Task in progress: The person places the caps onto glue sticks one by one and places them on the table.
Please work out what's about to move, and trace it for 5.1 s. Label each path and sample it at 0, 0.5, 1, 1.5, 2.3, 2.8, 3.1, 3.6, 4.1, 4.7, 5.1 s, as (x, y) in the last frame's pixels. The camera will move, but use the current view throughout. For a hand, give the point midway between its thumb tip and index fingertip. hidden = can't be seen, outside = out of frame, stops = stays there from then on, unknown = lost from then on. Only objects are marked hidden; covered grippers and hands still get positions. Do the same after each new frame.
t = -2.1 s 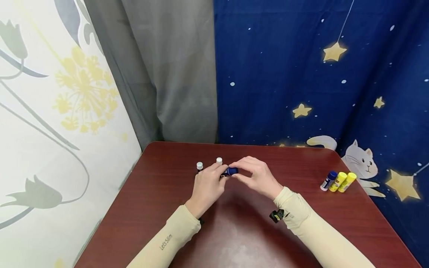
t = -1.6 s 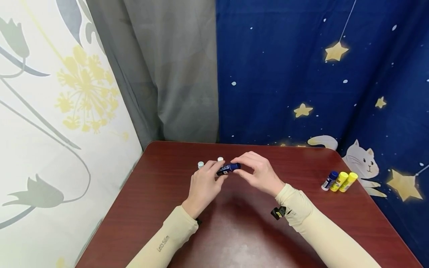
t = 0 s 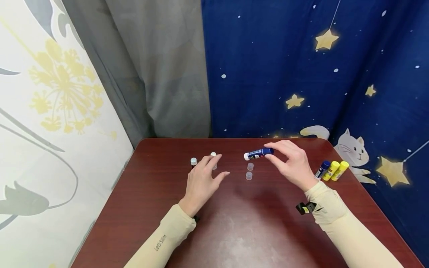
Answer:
blue glue stick with blue cap: (258, 154) (278, 152) (296, 154) (309, 161) (310, 167) (309, 167) (309, 166) (308, 166) (311, 169) stops
right hand: (262, 152) (281, 151) (298, 152) (310, 158) (311, 164) (311, 165) (310, 164) (308, 164) (305, 156) (292, 140) (280, 139)

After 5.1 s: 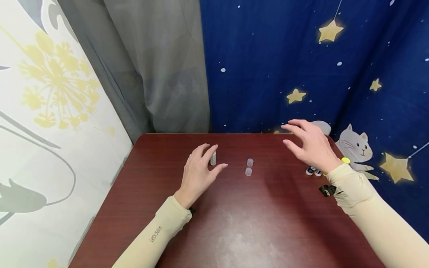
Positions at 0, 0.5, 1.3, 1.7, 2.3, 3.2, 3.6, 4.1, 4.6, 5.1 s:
black glue stick: hidden hidden hidden hidden (192, 160) (192, 161) (192, 161) (191, 156) (191, 149) (198, 148)
left hand: (218, 156) (220, 155) (213, 153) (199, 148) (193, 151) (193, 163) (193, 164) (192, 157) (193, 148) (198, 142)
right hand: (280, 135) (265, 140) (248, 155) (249, 157) (249, 160) unknown

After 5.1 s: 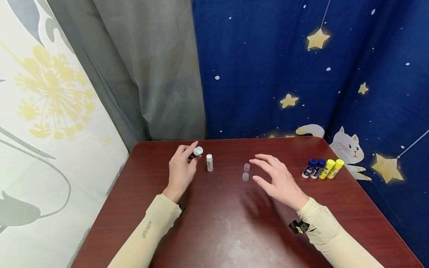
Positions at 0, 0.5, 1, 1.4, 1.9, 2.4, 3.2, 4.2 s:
black glue stick: (194, 154) (209, 162) (213, 167) (211, 167) (209, 169) (211, 168) (210, 168) (210, 164)
clear plastic cap: (245, 176) (245, 176) (245, 176) (245, 176) (245, 176) (245, 176) (245, 175) (244, 153)
left hand: (195, 149) (205, 155) (214, 163) (212, 166) (207, 165) stops
right hand: (248, 170) (250, 171) (251, 171) (249, 165) (243, 162) (241, 173) (239, 177) (239, 155)

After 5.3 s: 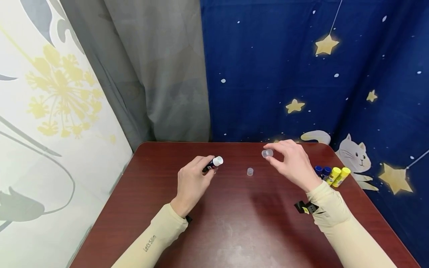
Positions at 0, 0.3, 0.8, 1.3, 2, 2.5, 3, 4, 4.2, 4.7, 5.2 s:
clear plastic cap: (267, 153) (269, 157) (266, 151) (254, 148) (230, 157) (224, 161) (224, 162) (223, 164) stops
right hand: (262, 154) (263, 158) (261, 152) (249, 149) (225, 158) (219, 161) (218, 162) (217, 165) stops

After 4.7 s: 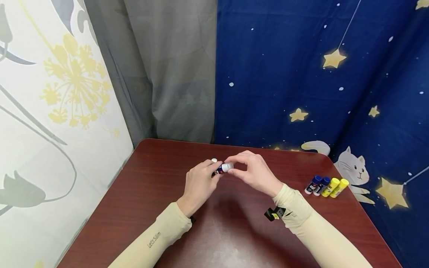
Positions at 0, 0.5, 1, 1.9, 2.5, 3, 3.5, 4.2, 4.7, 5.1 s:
black glue stick: (219, 170) (221, 170) (219, 167) (221, 165) (247, 162) (275, 163) (291, 169) (302, 180) stops
clear plastic cap: (229, 167) (228, 167) (227, 165) (231, 162) (258, 158) (284, 160) (299, 165) (308, 175) stops
right hand: (223, 168) (222, 168) (221, 165) (225, 161) (250, 158) (276, 160) (292, 166) (301, 175) stops

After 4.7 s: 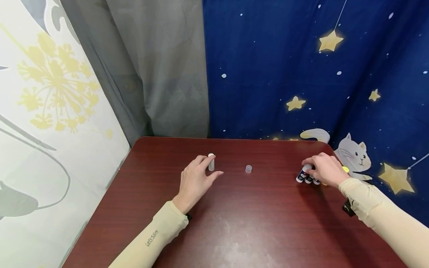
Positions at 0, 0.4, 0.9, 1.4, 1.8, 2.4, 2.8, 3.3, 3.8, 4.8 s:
white glue stick: (211, 162) (211, 162) (211, 162) (211, 162) (211, 162) (211, 162) (211, 162) (212, 161) (212, 160) (209, 153)
left hand: (215, 166) (215, 166) (214, 162) (217, 153) (220, 149) (222, 143) (216, 140) (211, 153) (210, 159) (209, 154)
right hand: (302, 169) (301, 169) (300, 156) (283, 139) (257, 133) (242, 141) (244, 143) (248, 146) (250, 147) (248, 151)

